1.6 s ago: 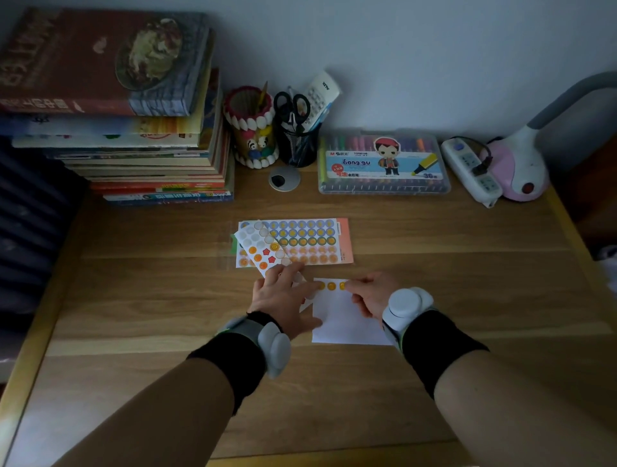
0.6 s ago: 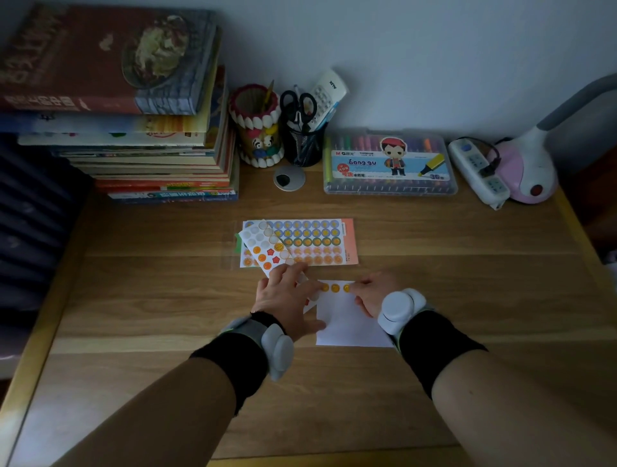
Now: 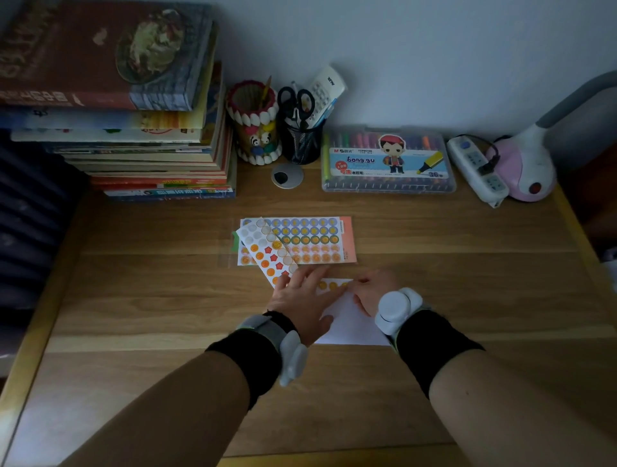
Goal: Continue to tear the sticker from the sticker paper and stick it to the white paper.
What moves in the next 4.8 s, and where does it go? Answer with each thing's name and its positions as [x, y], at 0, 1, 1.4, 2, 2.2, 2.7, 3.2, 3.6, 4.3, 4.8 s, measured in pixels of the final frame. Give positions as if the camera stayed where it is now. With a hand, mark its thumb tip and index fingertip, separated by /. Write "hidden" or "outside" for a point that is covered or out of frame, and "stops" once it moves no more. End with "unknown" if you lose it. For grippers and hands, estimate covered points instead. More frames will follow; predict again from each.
left hand: [334, 313]/[347, 277] [325, 315]/[322, 271] [324, 317]/[321, 272] [324, 318]/[320, 271] [325, 318]/[321, 272] [325, 318]/[321, 272] [325, 319]/[320, 271] [325, 319]/[319, 271] [276, 282]/[275, 273] [277, 291]/[282, 287]
right hand: [348, 285]/[348, 299] [360, 307]/[344, 283] [355, 312]/[342, 284] [356, 308]/[344, 280] [360, 318]/[348, 289] [360, 317]/[345, 295] [355, 307]/[340, 279] [361, 319]/[348, 295] [339, 287]/[328, 276] [311, 283]/[303, 277]

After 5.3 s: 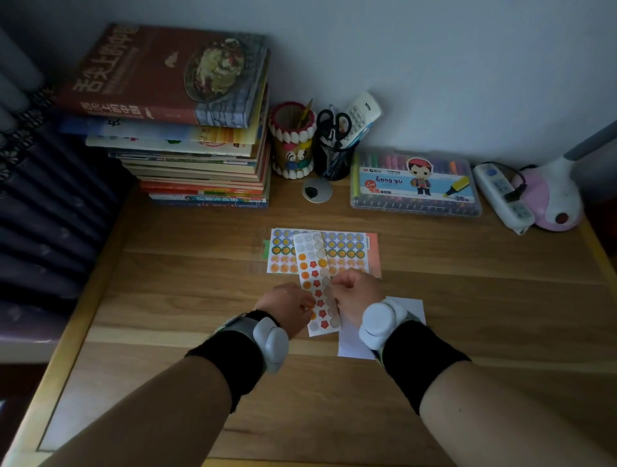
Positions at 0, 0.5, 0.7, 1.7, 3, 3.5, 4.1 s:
narrow sticker strip: [316, 283] [319, 288] [325, 290] [322, 292] [317, 303] [326, 304] [325, 305]
round yellow smiley sticker: [323, 263] [328, 270] [331, 268] [336, 279] [333, 284] stops
red flower sticker: [324, 324] [321, 331] [334, 334] [317, 341] [313, 351] [339, 350] [340, 349]
left hand: [310, 307]/[314, 301] [311, 303]/[315, 302] [312, 273]/[299, 270] [333, 274]/[334, 272] [326, 277]/[328, 277] stops
right hand: [330, 287]/[327, 285] [321, 291]/[319, 292] [328, 290]/[326, 294] [339, 281]/[334, 279] [336, 289]/[332, 285] [335, 284]/[335, 275] [332, 287]/[335, 278]

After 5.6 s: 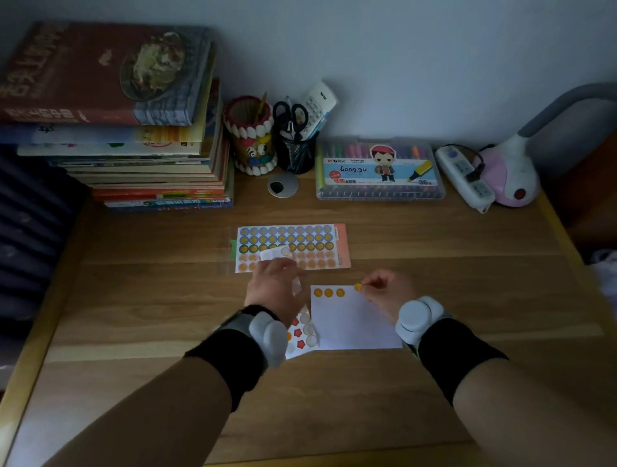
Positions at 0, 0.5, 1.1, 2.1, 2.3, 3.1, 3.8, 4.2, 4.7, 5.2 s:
left hand: [309, 286]/[307, 269] [325, 317]/[320, 280] stops
right hand: [359, 288]/[362, 288] [356, 290]/[354, 290] [357, 286]/[351, 288] [361, 312]/[350, 297] [364, 316]/[352, 297] [363, 309]/[347, 288] [365, 319]/[352, 299] [365, 312]/[347, 293] [363, 306]/[346, 284] [368, 318]/[352, 295]

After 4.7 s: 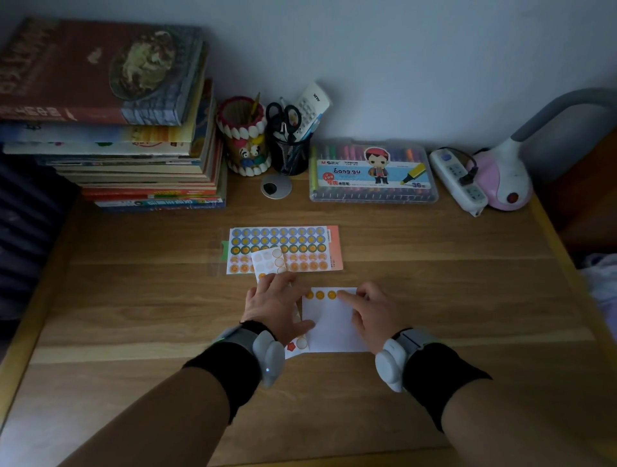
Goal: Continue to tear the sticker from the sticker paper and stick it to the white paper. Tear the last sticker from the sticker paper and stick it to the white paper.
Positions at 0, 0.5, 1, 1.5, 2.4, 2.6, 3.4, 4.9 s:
narrow sticker strip: [280, 302] [280, 302] [280, 302] [280, 302] [279, 305] [281, 308] [278, 282] [281, 278]
red flower sticker: [290, 347] [290, 347] [290, 347] [290, 347] [290, 348] [286, 349] [305, 316] [298, 311]
left hand: [316, 320]/[311, 282] [315, 320]/[310, 281] [315, 320]/[310, 282] [314, 318]/[309, 281] [247, 279]/[249, 270] [257, 287]/[267, 285] [262, 276]/[260, 280] [280, 298]/[286, 279]
right hand: [354, 309]/[337, 286] [358, 320]/[343, 297] [358, 312]/[340, 292] [351, 309]/[343, 279] [304, 322]/[287, 308] [305, 324]/[284, 307] [312, 282]/[302, 282] [299, 298]/[298, 293]

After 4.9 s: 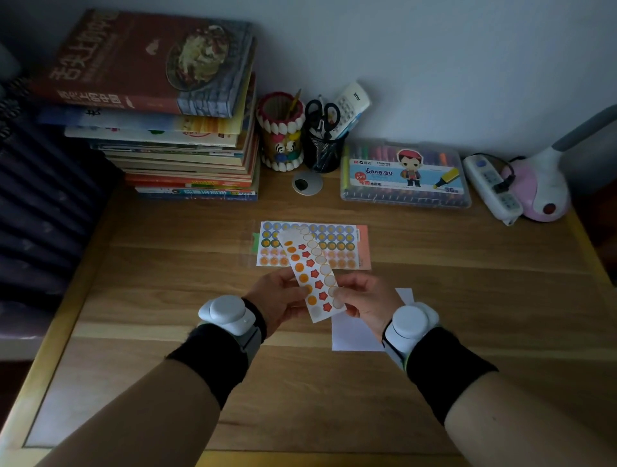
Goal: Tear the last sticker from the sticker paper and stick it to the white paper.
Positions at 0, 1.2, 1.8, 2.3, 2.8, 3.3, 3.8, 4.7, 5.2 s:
narrow sticker strip: [312, 273] [304, 270] [306, 271] [307, 274] [306, 274] [310, 269] [313, 266] [328, 255] [332, 258]
red flower sticker: [327, 307] [324, 302] [325, 304] [324, 307] [324, 306] [321, 301] [321, 306] [323, 288] [319, 282]
left hand: [310, 293]/[317, 275] [322, 302]/[325, 292] [323, 305]/[325, 297] [323, 309]/[324, 300] [322, 309]/[324, 299] [319, 302]/[319, 295] [320, 306]/[323, 300] [322, 288]/[322, 284] [317, 277]/[317, 280]
right hand: [330, 294]/[329, 289] [324, 304]/[323, 300] [323, 308]/[325, 305] [321, 310]/[322, 309] [322, 309]/[322, 310] [319, 307]/[321, 304] [319, 307]/[319, 308] [322, 293]/[323, 290] [318, 289]/[323, 286]

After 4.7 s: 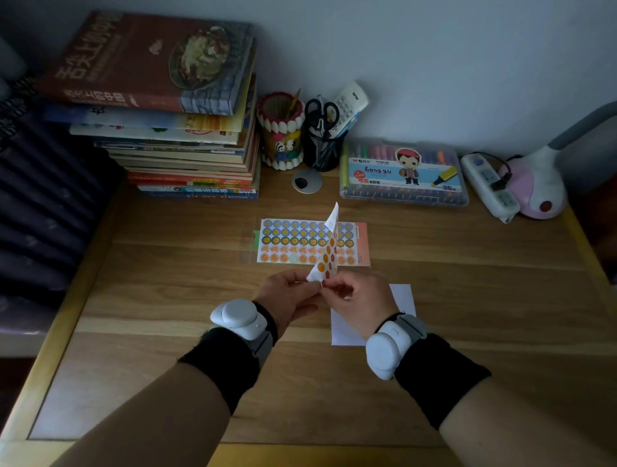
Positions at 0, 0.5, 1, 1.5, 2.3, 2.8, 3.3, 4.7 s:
narrow sticker strip: [328, 250] [331, 253] [338, 260] [337, 264] [325, 285] [325, 296] [323, 297] [321, 309]

